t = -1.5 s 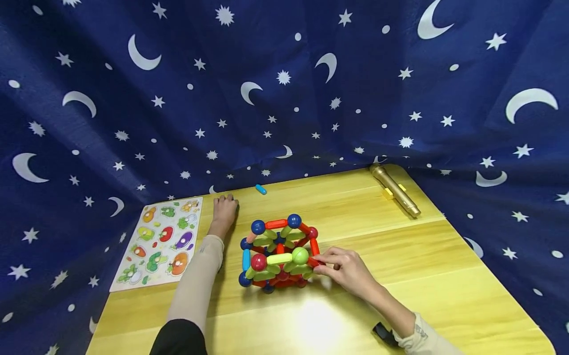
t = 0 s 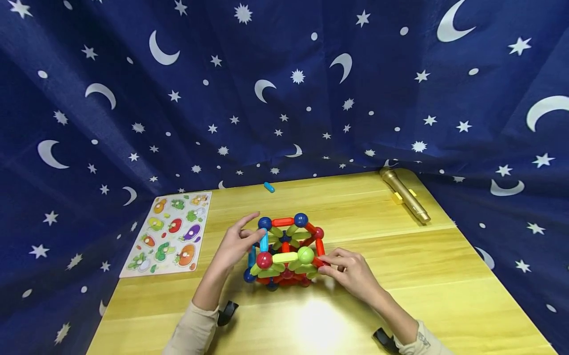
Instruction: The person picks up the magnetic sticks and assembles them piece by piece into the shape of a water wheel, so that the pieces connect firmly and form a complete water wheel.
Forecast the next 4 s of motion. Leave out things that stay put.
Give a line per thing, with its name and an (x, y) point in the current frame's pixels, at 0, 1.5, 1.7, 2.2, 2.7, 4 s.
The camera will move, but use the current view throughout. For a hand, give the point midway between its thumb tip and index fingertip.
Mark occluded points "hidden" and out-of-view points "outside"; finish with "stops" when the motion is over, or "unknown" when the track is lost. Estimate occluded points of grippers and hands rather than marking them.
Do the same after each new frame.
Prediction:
light blue magnetic stick: (269, 187) (273, 202) (272, 198) (302, 233) (308, 238) hidden
left hand: (268, 223) (275, 204) (280, 200) (311, 228) (322, 229) unknown

